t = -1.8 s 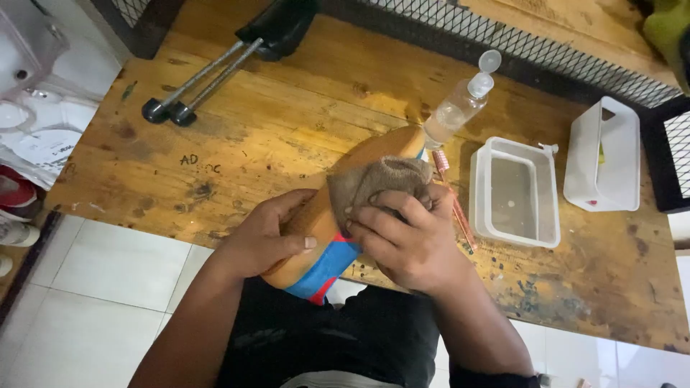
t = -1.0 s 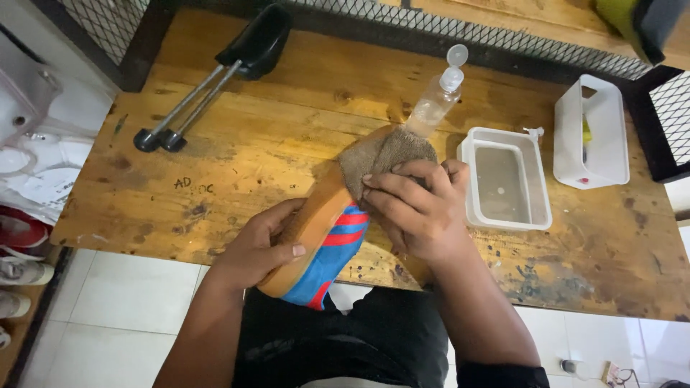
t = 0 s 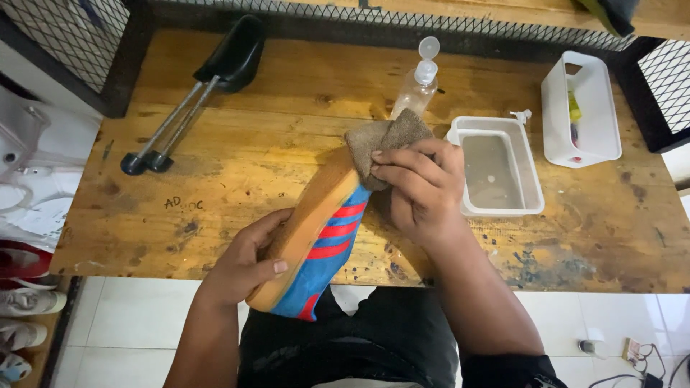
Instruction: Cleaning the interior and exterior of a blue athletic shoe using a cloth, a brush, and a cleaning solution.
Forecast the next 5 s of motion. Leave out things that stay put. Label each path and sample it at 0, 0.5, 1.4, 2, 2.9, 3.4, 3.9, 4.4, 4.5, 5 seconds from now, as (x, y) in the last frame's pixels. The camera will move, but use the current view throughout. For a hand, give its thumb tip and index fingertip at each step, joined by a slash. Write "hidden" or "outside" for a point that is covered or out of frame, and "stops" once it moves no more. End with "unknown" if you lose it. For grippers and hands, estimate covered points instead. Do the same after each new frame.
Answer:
brown cloth: (386, 142) (394, 137) (404, 136) (410, 143) (432, 129) (437, 126) (438, 125) (430, 134) (431, 132) (439, 126)
left hand: (287, 266)/(302, 212) (285, 274)/(304, 215) (277, 284)/(305, 220) (270, 280)/(296, 221) (277, 279)/(298, 220) (278, 279)/(302, 222) (278, 279)/(305, 224) stops
right hand: (402, 166)/(376, 178) (419, 157)/(385, 169) (430, 156)/(399, 154) (430, 160)/(419, 132) (425, 144)/(414, 130) (416, 149)/(411, 142) (411, 145)/(411, 145) (403, 170)/(395, 166) (412, 163)/(400, 163) (432, 152)/(412, 149)

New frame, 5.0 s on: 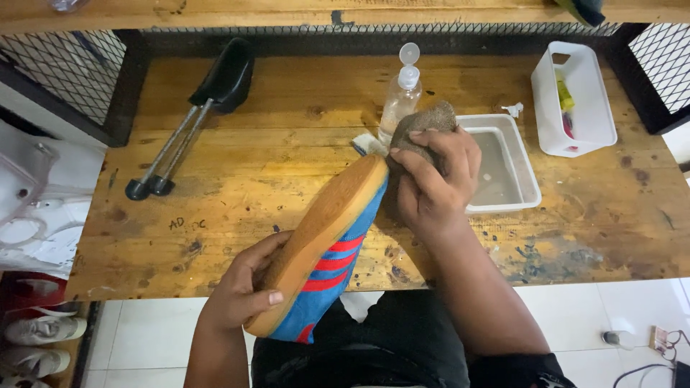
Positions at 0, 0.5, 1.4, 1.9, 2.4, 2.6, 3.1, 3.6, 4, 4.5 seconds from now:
brown cloth: (420, 129) (419, 134) (396, 152) (396, 166) (408, 193) (409, 191) (405, 187) (399, 200) (400, 195) (398, 193)
right hand: (417, 154)/(397, 154) (408, 166)/(390, 166) (382, 195)/(362, 192) (426, 184)/(408, 173) (437, 179)/(456, 150) (429, 166)/(460, 142) (390, 166)/(410, 140) (410, 167)/(430, 171) (414, 172)/(423, 159) (410, 161)/(408, 146)

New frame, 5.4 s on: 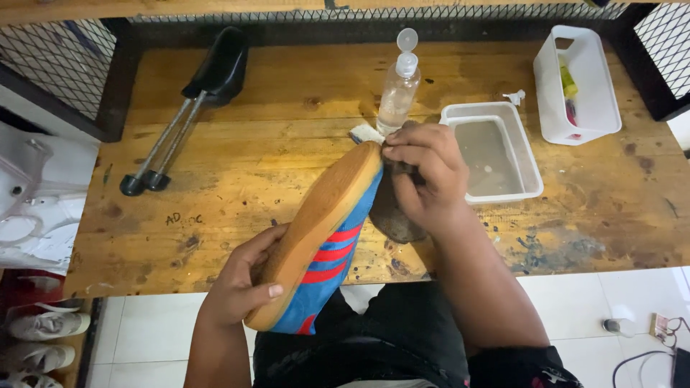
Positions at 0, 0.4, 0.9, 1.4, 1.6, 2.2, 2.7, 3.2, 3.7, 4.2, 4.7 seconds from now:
blue sneaker with red stripes: (321, 238) (318, 236) (317, 232) (313, 227) (314, 227) (307, 225) (302, 225) (301, 224) (302, 223) stops
brown cloth: (392, 194) (383, 191) (380, 147) (337, 156) (338, 168) (294, 178) (272, 194) (274, 198) (271, 196) (271, 200) (324, 211)
left hand: (281, 284)/(301, 227) (283, 281)/(299, 224) (286, 278)/(295, 221) (287, 270)/(294, 218) (288, 272)/(294, 219) (288, 262)/(293, 215) (288, 260)/(292, 213) (288, 259)/(293, 217) (290, 260)/(294, 213) (293, 260)/(295, 215) (286, 260)/(291, 213)
right hand: (400, 155)/(391, 156) (388, 167)/(379, 165) (358, 187)/(350, 187) (353, 185)/(343, 187) (376, 169)/(365, 170) (321, 210)/(323, 215) (305, 233)/(308, 233) (303, 254)/(302, 247) (304, 240)/(297, 239) (303, 242)/(300, 247) (384, 186)/(396, 182)

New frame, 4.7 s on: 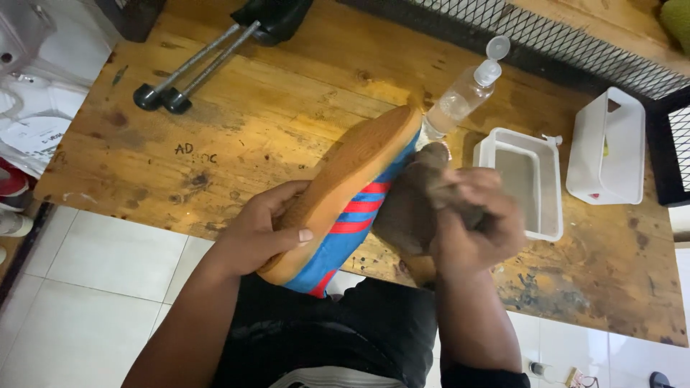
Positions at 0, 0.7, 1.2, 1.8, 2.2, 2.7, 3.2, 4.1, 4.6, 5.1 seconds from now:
blue sneaker with red stripes: (341, 204) (275, 218) (278, 216) (266, 202) (290, 112) (329, 34) (302, 27) (327, 66) (331, 89) (341, 99)
brown cloth: (415, 205) (397, 177) (432, 146) stops
blue scrub brush with red handle: (408, 128) (408, 128) (408, 128) (408, 128) (408, 128) (408, 128) (413, 145) (422, 134) (428, 202) (402, 210)
left hand: (312, 236)/(324, 188) (199, 234)/(281, 221) (207, 211)/(298, 248) (185, 171)/(310, 233) (187, 227)/(292, 191) (279, 71)/(344, 11) (223, 29)/outside (258, 64)/(317, 40) (269, 78)/(326, 57) (291, 88)/(335, 81)
right hand: (437, 192)/(456, 193) (456, 148)/(472, 145) (398, 193)/(445, 118) (400, 227)/(436, 137) (415, 207)/(462, 137) (460, 164)/(462, 139) (422, 173)/(441, 157) (447, 159)/(454, 153) (474, 158)/(472, 185) (456, 186)/(457, 196)

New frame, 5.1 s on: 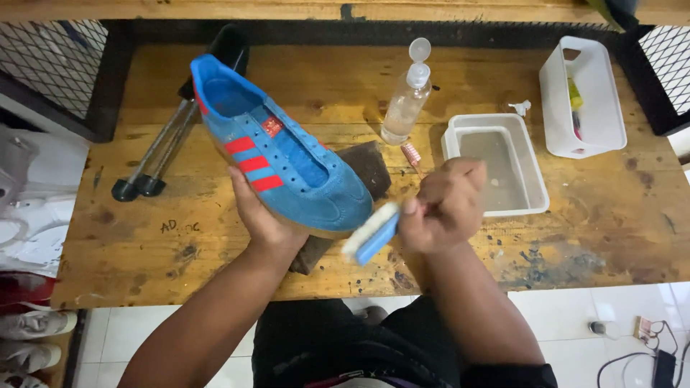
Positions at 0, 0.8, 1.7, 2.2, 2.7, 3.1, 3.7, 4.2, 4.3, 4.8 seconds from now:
blue sneaker with red stripes: (277, 154) (276, 153) (273, 150) (284, 150) (294, 154) (302, 156) (301, 158) (293, 153) (292, 153) (279, 153)
blue scrub brush with red handle: (378, 230) (396, 214) (356, 240) (382, 230) (371, 255) (389, 237) (377, 263) (383, 243) (357, 270) (392, 222)
left hand: (227, 161)/(266, 140) (223, 168)/(260, 145) (223, 168)/(259, 144) (233, 164)/(269, 145) (247, 159)/(280, 139) (258, 151)/(296, 140) (263, 148)/(305, 145) (247, 158)/(284, 135) (248, 154)/(283, 140) (232, 165)/(266, 141)
right hand: (409, 202)/(418, 207) (431, 186)/(436, 194) (386, 205)/(397, 220) (414, 205)/(423, 206) (400, 224)/(407, 222) (416, 206)/(417, 207) (404, 233)/(413, 227) (408, 215)/(407, 212) (375, 241)/(386, 233) (420, 193)/(433, 199)

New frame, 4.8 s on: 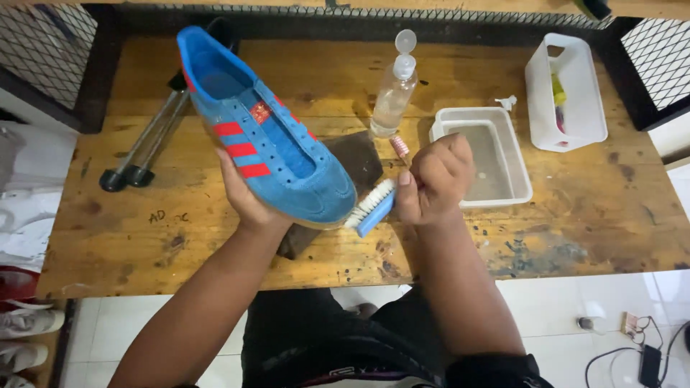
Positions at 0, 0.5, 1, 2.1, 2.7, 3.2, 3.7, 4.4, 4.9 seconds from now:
blue sneaker with red stripes: (265, 136) (252, 130) (242, 132) (247, 126) (261, 133) (275, 132) (281, 139) (290, 143) (267, 130)
blue scrub brush with red handle: (376, 207) (328, 230) (368, 197) (348, 212) (370, 207) (341, 253) (367, 216) (377, 200) (370, 130)
left hand: (218, 146)/(252, 124) (204, 156)/(236, 129) (200, 156)/(224, 123) (202, 149)/(234, 124) (212, 141)/(248, 127) (231, 126)/(263, 122) (247, 127)/(282, 122) (244, 122)/(277, 109) (227, 125)/(263, 108)
right hand: (404, 178)/(417, 185) (349, 199)/(372, 211) (399, 166)/(414, 186) (383, 181)/(397, 199) (399, 176)/(409, 184) (361, 216)/(372, 213) (390, 179)/(396, 185) (403, 160)/(406, 177) (401, 147)/(393, 158)

